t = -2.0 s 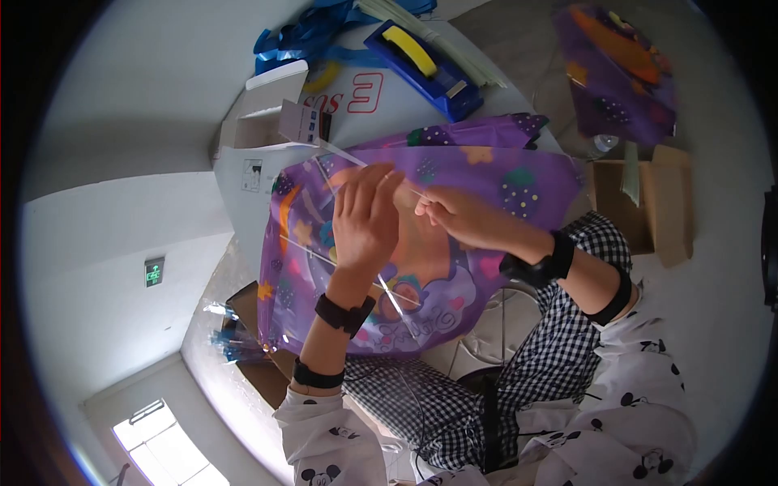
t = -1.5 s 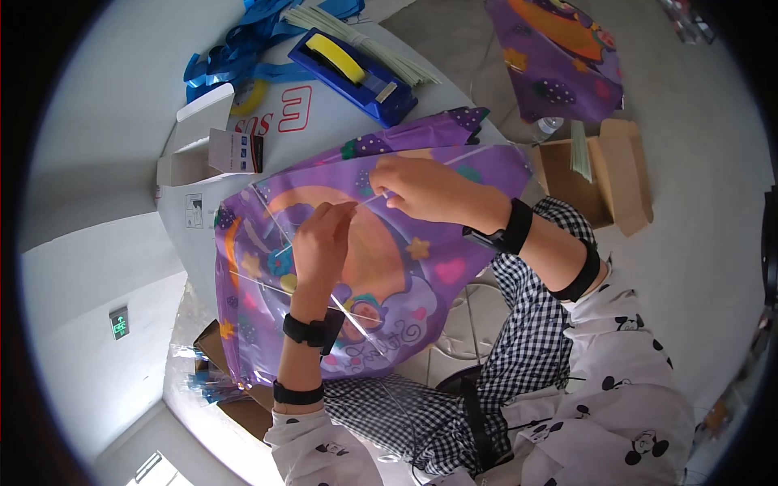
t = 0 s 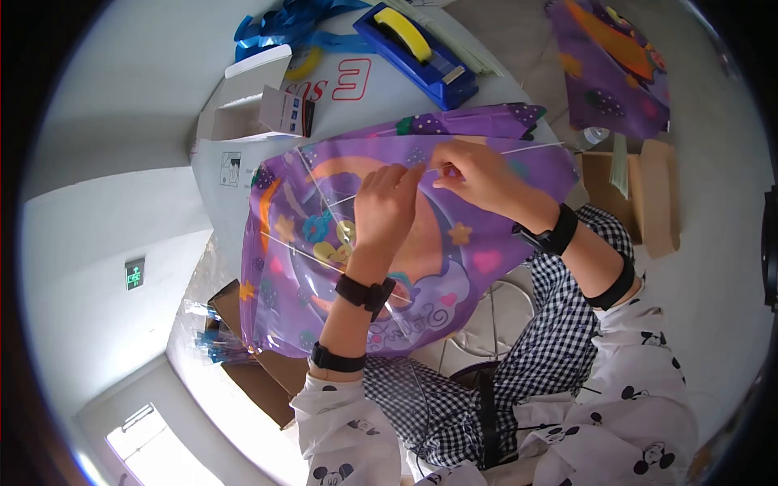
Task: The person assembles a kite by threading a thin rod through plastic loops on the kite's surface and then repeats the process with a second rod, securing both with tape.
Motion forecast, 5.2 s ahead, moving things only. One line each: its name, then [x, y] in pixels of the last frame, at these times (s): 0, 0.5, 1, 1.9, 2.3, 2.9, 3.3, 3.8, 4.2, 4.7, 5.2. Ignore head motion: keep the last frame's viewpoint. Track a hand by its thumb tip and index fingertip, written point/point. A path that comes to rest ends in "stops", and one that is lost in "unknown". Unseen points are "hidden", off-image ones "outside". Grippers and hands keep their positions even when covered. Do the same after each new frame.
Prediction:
thin white rod: [440, 166] [448, 171] [467, 157] [469, 176] [466, 175] [470, 173] [475, 174] [478, 173] [479, 171] stops
left hand: [413, 180]/[420, 166] [400, 192]/[414, 171] [418, 198]/[400, 162] [400, 201]/[373, 178] [388, 192]/[375, 176] [387, 193]/[384, 172] stops
right hand: [439, 179]/[445, 168] [443, 184]/[448, 170] [456, 164]/[458, 150] [462, 174]/[464, 174] [457, 171]/[459, 170] [463, 177]/[467, 171] [471, 164]/[474, 160] [469, 180]/[474, 172] stops

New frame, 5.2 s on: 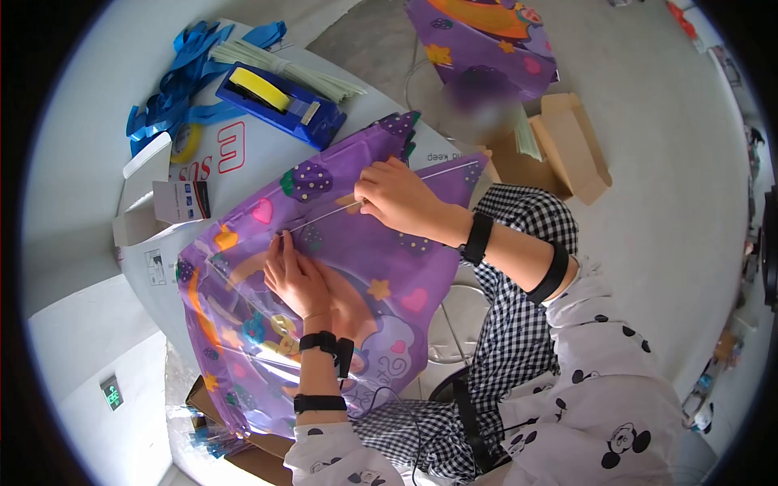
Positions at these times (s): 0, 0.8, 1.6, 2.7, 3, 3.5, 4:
left hand: [294, 254]/[287, 232] [297, 256]/[288, 234] [298, 256]/[288, 232] [344, 248]/[323, 220] [343, 244]/[323, 217] stops

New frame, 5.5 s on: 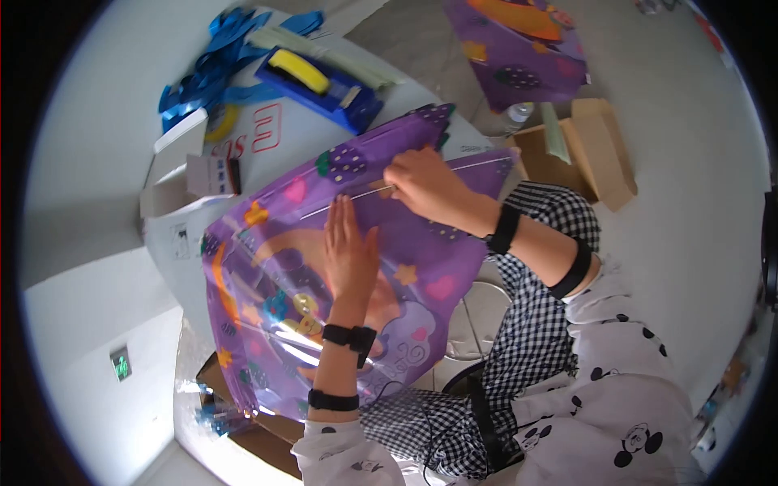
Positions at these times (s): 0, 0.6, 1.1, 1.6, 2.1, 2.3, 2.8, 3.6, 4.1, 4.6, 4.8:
long strip of clear tape: hidden hidden hidden hidden [348, 95] [396, 137] [472, 178] [473, 184] [416, 191] [384, 198] [389, 188]
left hand: [373, 228]/[348, 198] [374, 227]/[350, 197] [365, 223]/[338, 194] [361, 128]/[353, 112] [352, 121]/[350, 110] [351, 125]/[350, 113] [346, 110]/[363, 97] [364, 100]/[364, 106] [239, 207]/[231, 186] [260, 253]/[257, 249] [271, 238]/[272, 238]
right hand: [395, 193]/[398, 186] [397, 194]/[397, 185] [387, 190]/[390, 177] [335, 90]/[350, 91] [354, 95]/[370, 105] [457, 166]/[463, 174] [562, 265]/[566, 268] [574, 264]/[578, 266] [564, 226]/[566, 223] [514, 182]/[516, 173] [512, 165]/[515, 168]

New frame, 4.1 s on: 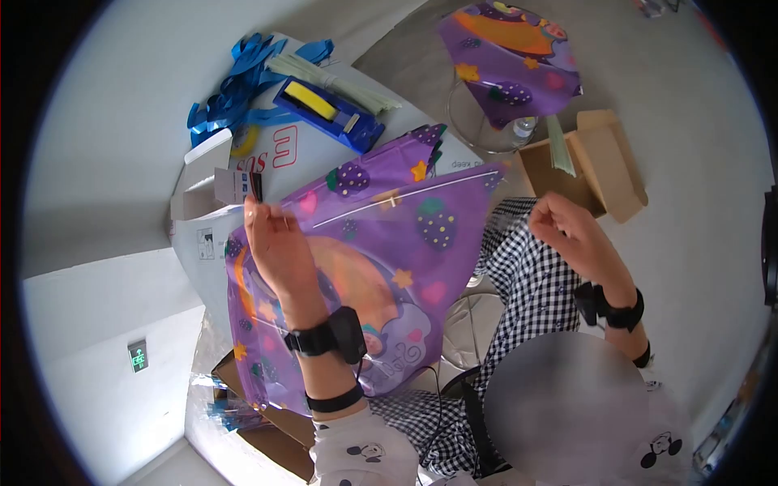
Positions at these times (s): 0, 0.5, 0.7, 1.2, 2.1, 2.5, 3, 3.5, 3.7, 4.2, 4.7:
left hand: [257, 212]/[251, 195] [275, 253]/[273, 250] [286, 241]/[286, 242] [296, 229]/[298, 235] [309, 227]/[308, 232] [311, 225]/[309, 231] [311, 226]/[309, 232] [312, 226]/[309, 231] [313, 224]/[310, 231] [311, 225]/[300, 231] [311, 226]/[304, 232]
right hand: [535, 229]/[539, 227] [494, 192]/[496, 183] [493, 176]/[497, 179] [489, 169]/[489, 164] [490, 168]/[499, 156] [491, 168]/[500, 156] [491, 169]/[499, 156] [492, 170]/[499, 158] [492, 169]/[499, 158] [490, 170]/[502, 158] [489, 172]/[509, 163]

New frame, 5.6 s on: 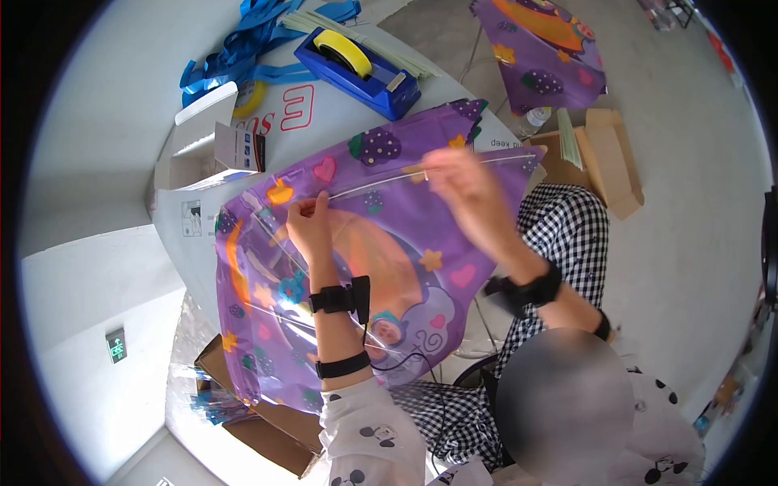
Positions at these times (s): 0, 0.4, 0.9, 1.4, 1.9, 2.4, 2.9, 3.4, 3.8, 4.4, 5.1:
thin white rod: [427, 171] [427, 171] [427, 171] [427, 171] [427, 171] [427, 171] [427, 171] [427, 171] [427, 171] [427, 171] [442, 169]
short piece of clear tape: hidden hidden hidden hidden hidden hidden [394, 83] [398, 84] [525, 133] [548, 151] [565, 166]
left hand: [323, 194]/[316, 203] [330, 195]/[318, 204] [416, 203]/[389, 169] [388, 212]/[350, 184] [397, 208]/[357, 185] [407, 196]/[376, 179] [405, 196]/[376, 181] unknown
right hand: [435, 171]/[430, 162] [381, 186]/[378, 170] [433, 160]/[426, 148] [547, 149]/[542, 139] [564, 130]/[562, 113] [377, 75]/[389, 74] [396, 82]/[407, 90] [404, 89]/[411, 95] [527, 130]/[526, 125] [559, 157]/[550, 151] [584, 175]/[574, 148]

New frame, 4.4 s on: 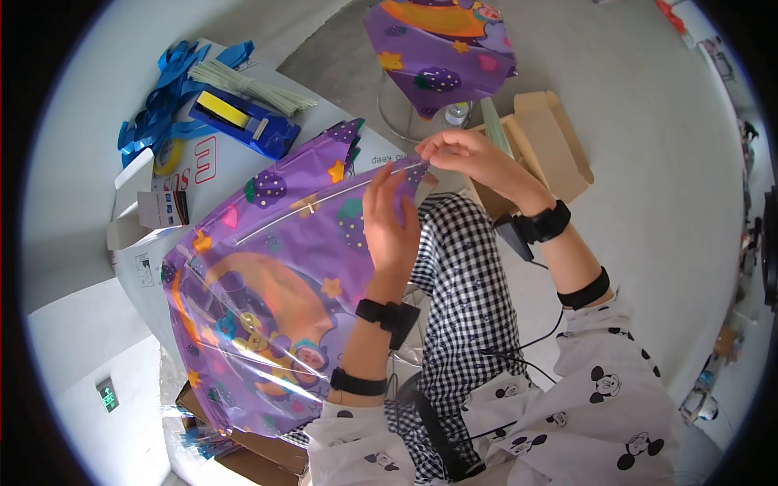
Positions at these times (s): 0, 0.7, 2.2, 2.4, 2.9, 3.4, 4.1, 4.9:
short piece of clear tape: [421, 158] [440, 170] [421, 163] [421, 164] [419, 165] [417, 164] [423, 159] [411, 156]
left hand: [405, 199]/[402, 173] [441, 186]/[436, 180] [417, 159]/[414, 166] [416, 159]/[413, 167] [412, 161]/[400, 169] [411, 163]/[401, 171] [409, 167]/[401, 174] [349, 256]/[343, 253]
right hand: [433, 162]/[425, 157] [468, 175]/[453, 147] [427, 159]/[433, 162] [427, 160]/[434, 163] [429, 156]/[439, 161] [420, 156]/[421, 165] [428, 156]/[422, 158] [410, 159]/[413, 160]

